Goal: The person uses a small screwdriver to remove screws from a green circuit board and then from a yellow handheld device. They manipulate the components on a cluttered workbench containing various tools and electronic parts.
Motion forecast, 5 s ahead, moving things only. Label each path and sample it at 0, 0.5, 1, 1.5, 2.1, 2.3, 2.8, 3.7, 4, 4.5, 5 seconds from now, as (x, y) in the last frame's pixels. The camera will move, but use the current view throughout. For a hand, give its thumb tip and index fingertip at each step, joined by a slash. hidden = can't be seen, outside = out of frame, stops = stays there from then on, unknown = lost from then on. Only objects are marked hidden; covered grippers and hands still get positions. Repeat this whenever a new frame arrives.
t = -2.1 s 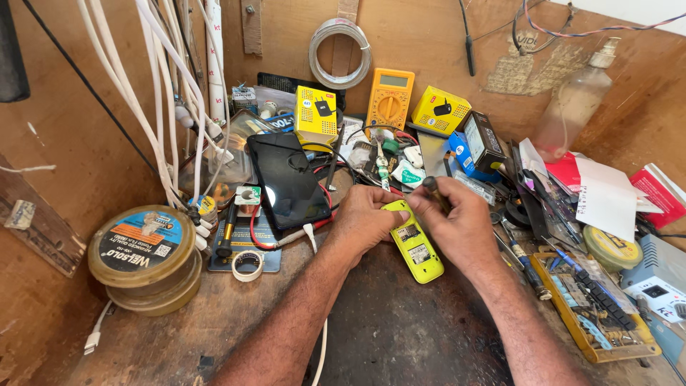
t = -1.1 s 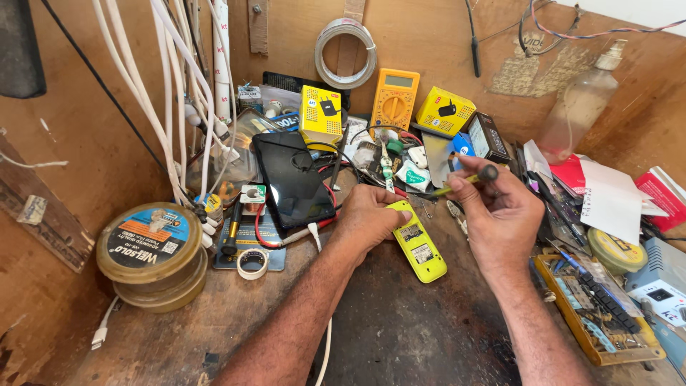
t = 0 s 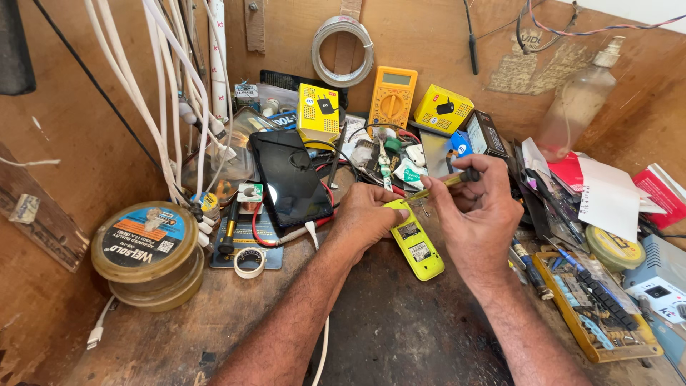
small yellow screwdriver with black cap: (442, 184) (435, 178) (438, 176) (437, 176) stops
right hand: (433, 179)/(458, 163) (422, 182)/(438, 155) (417, 183)/(444, 158) (422, 183)/(438, 148) (414, 182)/(440, 159) (415, 186)/(432, 154) stops

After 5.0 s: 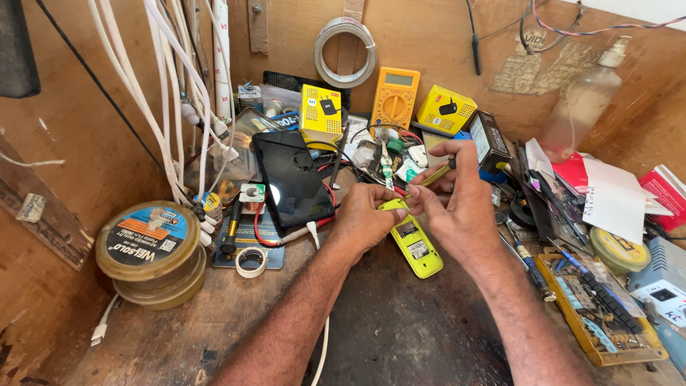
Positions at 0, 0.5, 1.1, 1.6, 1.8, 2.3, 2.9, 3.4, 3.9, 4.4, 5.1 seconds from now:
yellow-green mobile phone body: (409, 238) (409, 237) (404, 188) (417, 206) (401, 200) (397, 197) (391, 194) (392, 193) (391, 191) (388, 192) (382, 190)
small yellow screwdriver with black cap: (432, 178) (433, 178) (499, 173) (467, 183) (457, 204) (449, 204) (448, 204) (451, 203) (438, 216) (436, 215) (433, 202)
left hand: (404, 212)/(398, 201) (402, 211)/(398, 202) (388, 173)/(375, 165) (414, 208)/(407, 200) (405, 204)/(390, 196) (401, 201)/(395, 196) (395, 198)/(391, 188) (392, 198)/(393, 187) (393, 197)/(392, 183) (396, 204)/(388, 184) (392, 197)/(390, 189)
right hand: (414, 184)/(434, 154) (417, 184)/(435, 155) (485, 159)/(481, 168) (451, 174)/(446, 182) (436, 207)/(446, 206) (431, 210)/(442, 210) (428, 210)/(443, 212) (431, 210)/(444, 212) (419, 224)/(427, 219) (416, 222)/(428, 218) (412, 205)/(409, 204)

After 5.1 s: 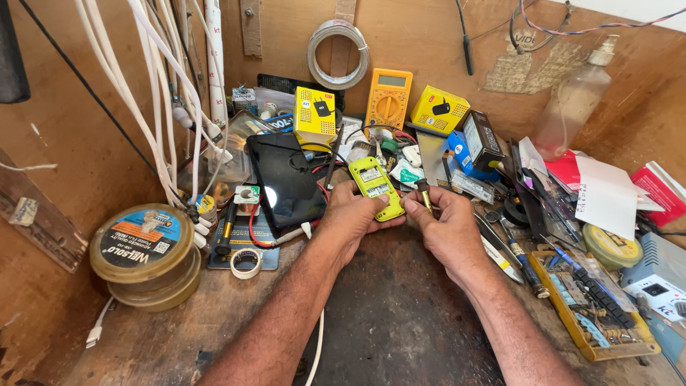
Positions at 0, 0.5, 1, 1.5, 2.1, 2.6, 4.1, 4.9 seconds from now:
small yellow screwdriver with black cap: (427, 200) (431, 197) (445, 185) (464, 177) (429, 184) (424, 209) (433, 203) (435, 211)
right hand: (406, 204)/(403, 203) (409, 201)/(405, 197) (441, 176)/(429, 176) (453, 173)/(482, 143) (417, 199)/(416, 188) (404, 211)/(413, 206) (417, 202)/(428, 204) (414, 220)/(422, 216)

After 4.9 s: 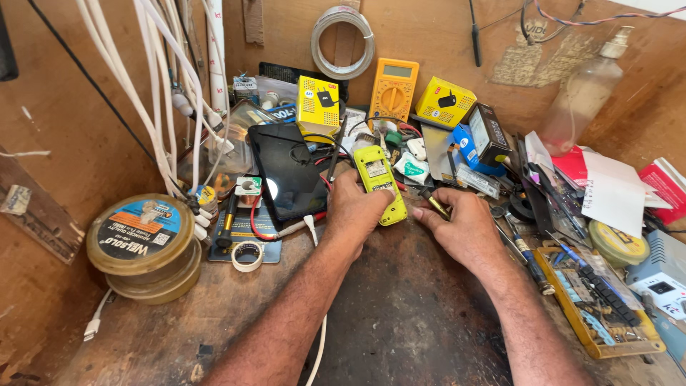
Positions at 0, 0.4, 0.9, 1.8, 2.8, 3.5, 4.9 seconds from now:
small yellow screwdriver with black cap: (438, 206) (428, 209) (435, 187) (425, 190) (429, 192) (436, 191) (453, 175)
left hand: (391, 194)/(382, 182) (396, 192)/(387, 177) (399, 194)/(394, 186) (394, 194)/(382, 187) (395, 194)/(383, 188) (396, 195)/(383, 188) (390, 194)/(359, 170)
right hand: (417, 215)/(425, 211) (415, 217)/(424, 201) (419, 184)/(416, 196) (410, 191)/(407, 195) (411, 190)/(410, 200) (418, 185)/(417, 193) (444, 172)/(479, 140)

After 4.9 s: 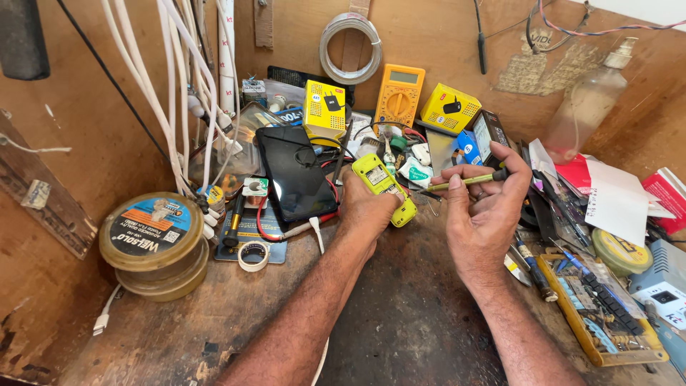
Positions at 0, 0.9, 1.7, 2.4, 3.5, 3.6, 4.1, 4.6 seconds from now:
small yellow screwdriver with black cap: (464, 181) (459, 185) (456, 185) (450, 186) (443, 188) (443, 187) (448, 183) (446, 181)
right hand: (455, 178)/(491, 147) (450, 183)/(481, 153) (447, 182)/(478, 151) (444, 182)/(472, 153) (428, 183)/(457, 160) (428, 185)/(456, 163) (430, 183)/(460, 153) (431, 184)/(456, 148)

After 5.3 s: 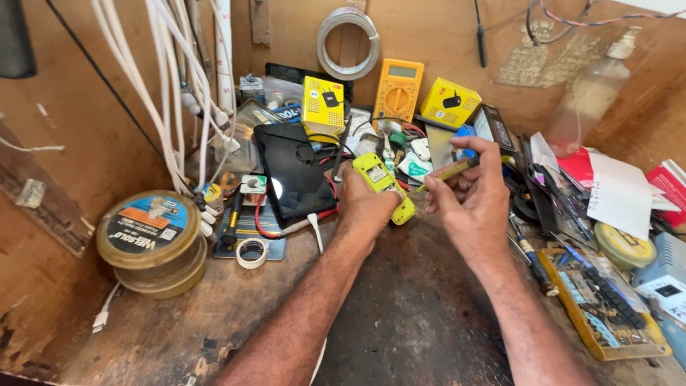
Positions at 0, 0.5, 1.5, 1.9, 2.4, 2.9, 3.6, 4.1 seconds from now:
right hand: (429, 178)/(455, 142) (426, 182)/(452, 150) (434, 183)/(457, 153) (430, 182)/(460, 156) (433, 185)/(463, 165) (429, 182)/(460, 165) (427, 180)/(460, 162) (430, 184)/(459, 157)

